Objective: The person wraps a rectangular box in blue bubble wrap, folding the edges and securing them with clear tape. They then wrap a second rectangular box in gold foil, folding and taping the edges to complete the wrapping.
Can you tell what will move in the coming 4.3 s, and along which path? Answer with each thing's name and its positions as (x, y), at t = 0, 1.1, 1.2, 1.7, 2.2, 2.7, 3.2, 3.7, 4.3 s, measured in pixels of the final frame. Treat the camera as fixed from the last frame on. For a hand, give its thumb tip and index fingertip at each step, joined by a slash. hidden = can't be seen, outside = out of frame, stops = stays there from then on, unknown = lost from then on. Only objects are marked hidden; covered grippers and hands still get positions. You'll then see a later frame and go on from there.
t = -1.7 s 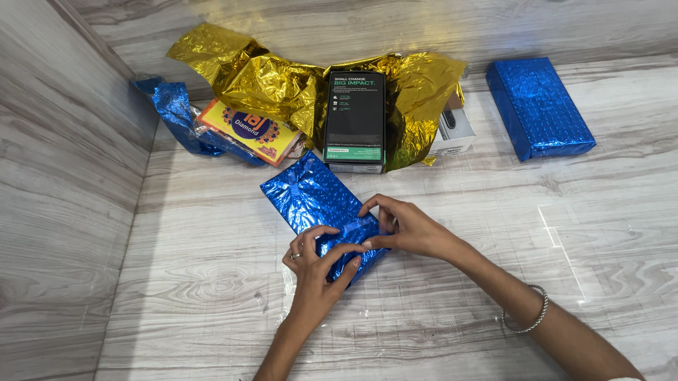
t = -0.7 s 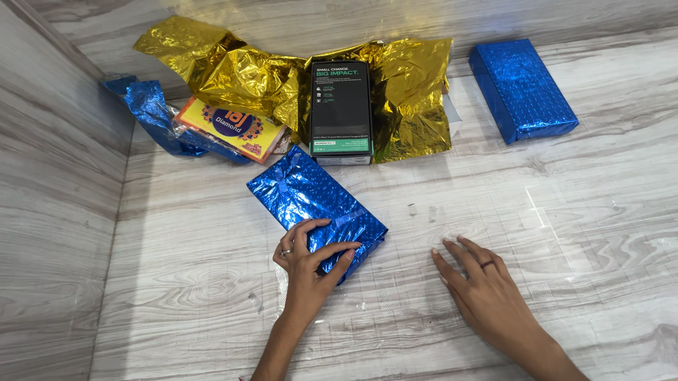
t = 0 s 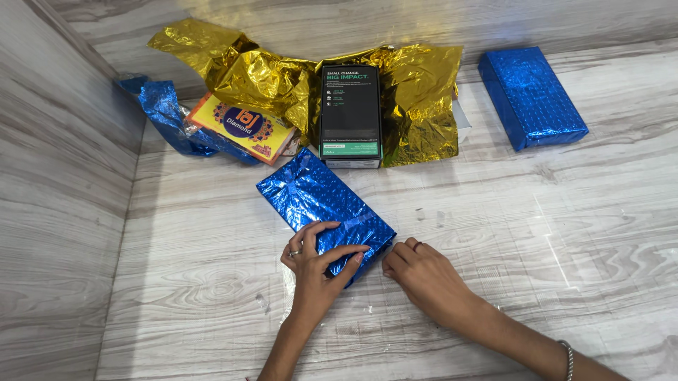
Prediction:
piece of clear tape: hidden (382, 258) (379, 256) (358, 243) (373, 249) (375, 256) (361, 243) (354, 237) (353, 232)
left hand: (363, 261)/(365, 252) (363, 260)/(364, 251) (362, 259)/(363, 250) (361, 257)/(340, 228) (360, 255)/(332, 224) stops
right hand: (390, 274)/(392, 268) (392, 265)/(387, 256) (388, 262)/(384, 249) (363, 249)/(358, 237) (377, 259)/(374, 245) (378, 265)/(378, 260) (367, 251)/(363, 237) (350, 226)/(352, 219) (351, 247)/(351, 217)

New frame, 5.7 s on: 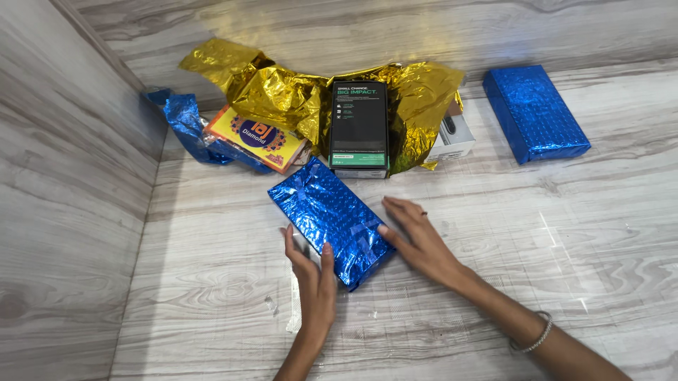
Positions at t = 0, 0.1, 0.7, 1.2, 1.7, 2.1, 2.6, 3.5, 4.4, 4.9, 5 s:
blue foil-wrapped box: (332, 221) (333, 221) (358, 218) (542, 248) (567, 203) (549, 198) (551, 213) (567, 204) stops
black and green Cashify box: (359, 126) (359, 126) (359, 126) (359, 126) (359, 126) (359, 126) (359, 126) (363, 122) (449, 195) (505, 179) (509, 181)
gold foil sheet with silver back: (412, 114) (412, 114) (412, 114) (412, 114) (412, 114) (412, 114) (412, 114) (412, 114) (360, 158) (279, 214) (236, 226)
left hand: (327, 244)/(289, 227) (327, 244)/(291, 226) (329, 261)/(297, 230) (335, 255)/(312, 231) (339, 254)/(319, 231) (339, 253)/(320, 232) (342, 255)/(323, 231) (338, 252)/(325, 230) (336, 245)/(312, 221) (193, 251)/(155, 244) (163, 251)/(118, 253)
right hand: (379, 230)/(381, 202) (373, 246)/(377, 214) (404, 234)/(397, 210) (633, 253)/(651, 195) (550, 258)/(557, 223) (537, 263)/(529, 233) (592, 281)/(545, 227) (342, 176)/(379, 122) (531, 197)/(468, 201) (606, 212)/(519, 190) (609, 213)/(523, 192)

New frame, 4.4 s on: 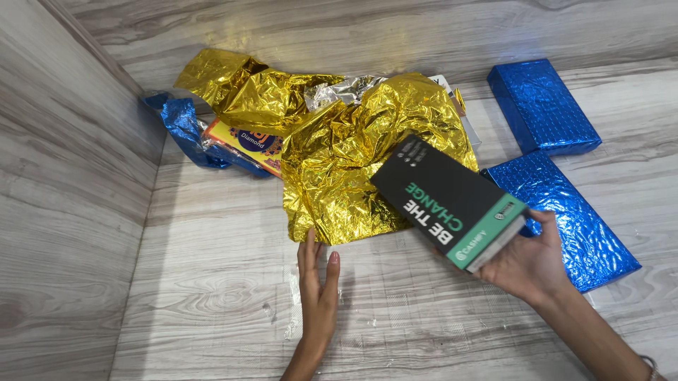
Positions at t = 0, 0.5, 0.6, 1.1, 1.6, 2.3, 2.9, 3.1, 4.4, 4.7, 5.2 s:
black and green Cashify box: (449, 202) (507, 186) (511, 188) (562, 166) (561, 175) (557, 171) (562, 162) (540, 162) stops
gold foil sheet with silver back: (360, 164) (279, 222) (236, 235) (366, 223) (366, 185) (344, 202) (333, 216) (332, 217) (352, 258) (377, 287) (366, 271)
left hand: (335, 254)/(312, 229) (192, 261)/(154, 254) (161, 262)/(116, 264) (447, 294)/(479, 270) (380, 249)/(344, 203) (330, 235)/(305, 202) (374, 263)/(343, 220) (374, 261)/(343, 219) (376, 254)/(366, 233) (416, 234)/(419, 200) (368, 197)/(381, 179)
right hand: (532, 206)/(470, 208) (609, 222)/(521, 197) (612, 222)/(525, 200) outside/(565, 182) outside/(585, 190) (649, 221)/(570, 192) (618, 226)/(587, 230) (559, 235)/(537, 252) (464, 275)/(473, 254) (460, 271)/(459, 261) (460, 261)/(464, 259)

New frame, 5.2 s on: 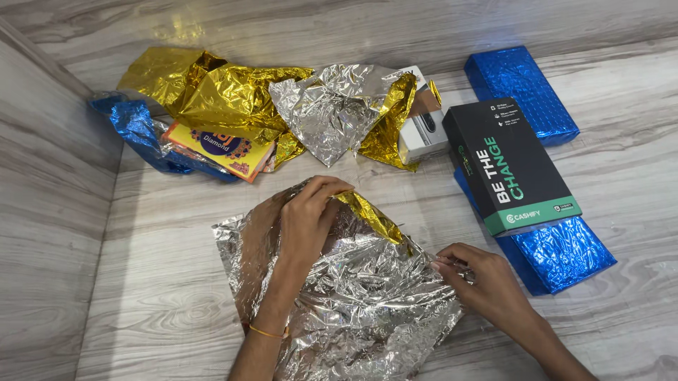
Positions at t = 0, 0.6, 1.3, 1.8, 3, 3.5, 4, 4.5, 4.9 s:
gold foil sheet with silver back: (339, 280) (334, 280) (328, 286) (332, 284) (337, 289) (344, 292) (339, 297) (323, 292) (331, 269)
left hand: (336, 204)/(348, 186) (340, 223)/(360, 213) (335, 267)/(343, 257) (338, 279)/(350, 266) (360, 305)/(369, 293) (405, 338)/(391, 303) (406, 295)/(407, 299) (386, 277)/(369, 232) (397, 249)/(366, 195)
right hand: (434, 266)/(438, 262) (431, 272)/(428, 235) (426, 271)/(423, 268) (439, 258)/(438, 257) (433, 257)/(431, 258) (429, 267)/(431, 260) (423, 275)/(421, 271) (453, 236)/(448, 236) (466, 225)/(454, 226)

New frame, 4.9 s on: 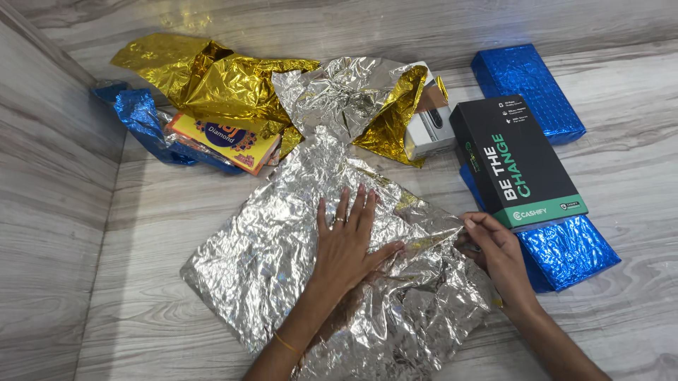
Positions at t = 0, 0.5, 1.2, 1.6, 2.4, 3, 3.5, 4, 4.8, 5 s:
gold foil sheet with silver back: (334, 265) (328, 255) (311, 263) (314, 264) (305, 258) (303, 256) (311, 259) (311, 261) (317, 290) (333, 291)
left hand: (401, 246)/(371, 191) (415, 235)/(410, 230) (420, 247)/(405, 260) (435, 292)/(406, 266) (419, 260)/(413, 255) (418, 254)/(413, 251) (419, 265)/(428, 246) (418, 268)/(420, 258) (420, 272)/(426, 263) (420, 270)/(426, 262)
right hand: (471, 223)/(458, 224) (459, 241)/(457, 225) (430, 279)/(436, 269) (438, 256)/(433, 248) (433, 269)/(432, 238) (447, 255)/(445, 243) (448, 271)/(439, 259) (459, 264)/(448, 254) (470, 264)/(451, 252) (469, 265)/(452, 253)

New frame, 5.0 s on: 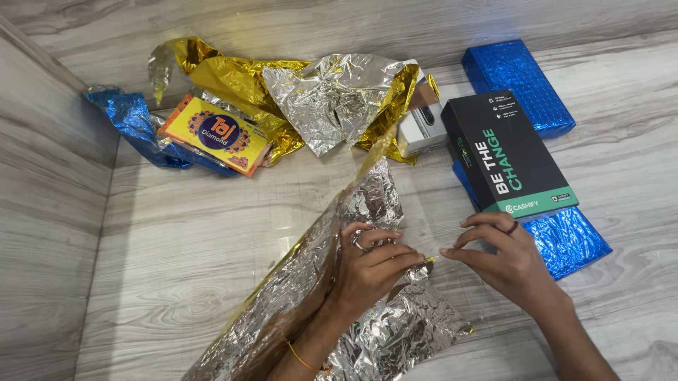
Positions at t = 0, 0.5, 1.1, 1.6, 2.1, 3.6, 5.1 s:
gold foil sheet with silver back: (328, 291) (324, 287) (272, 258) (271, 271) (273, 274) (281, 253) (345, 288)
left hand: (414, 268)/(420, 259) (412, 263)/(418, 257) (382, 235)/(380, 224) (383, 229)/(373, 220) (387, 231)/(378, 220) (394, 234)/(346, 193) (313, 256)/(306, 235)
right hand: (462, 261)/(445, 249) (458, 264)/(444, 250) (451, 259)/(448, 246) (442, 261)/(440, 264) (443, 257)/(443, 259) (491, 200)/(533, 164) (391, 170)/(397, 144)

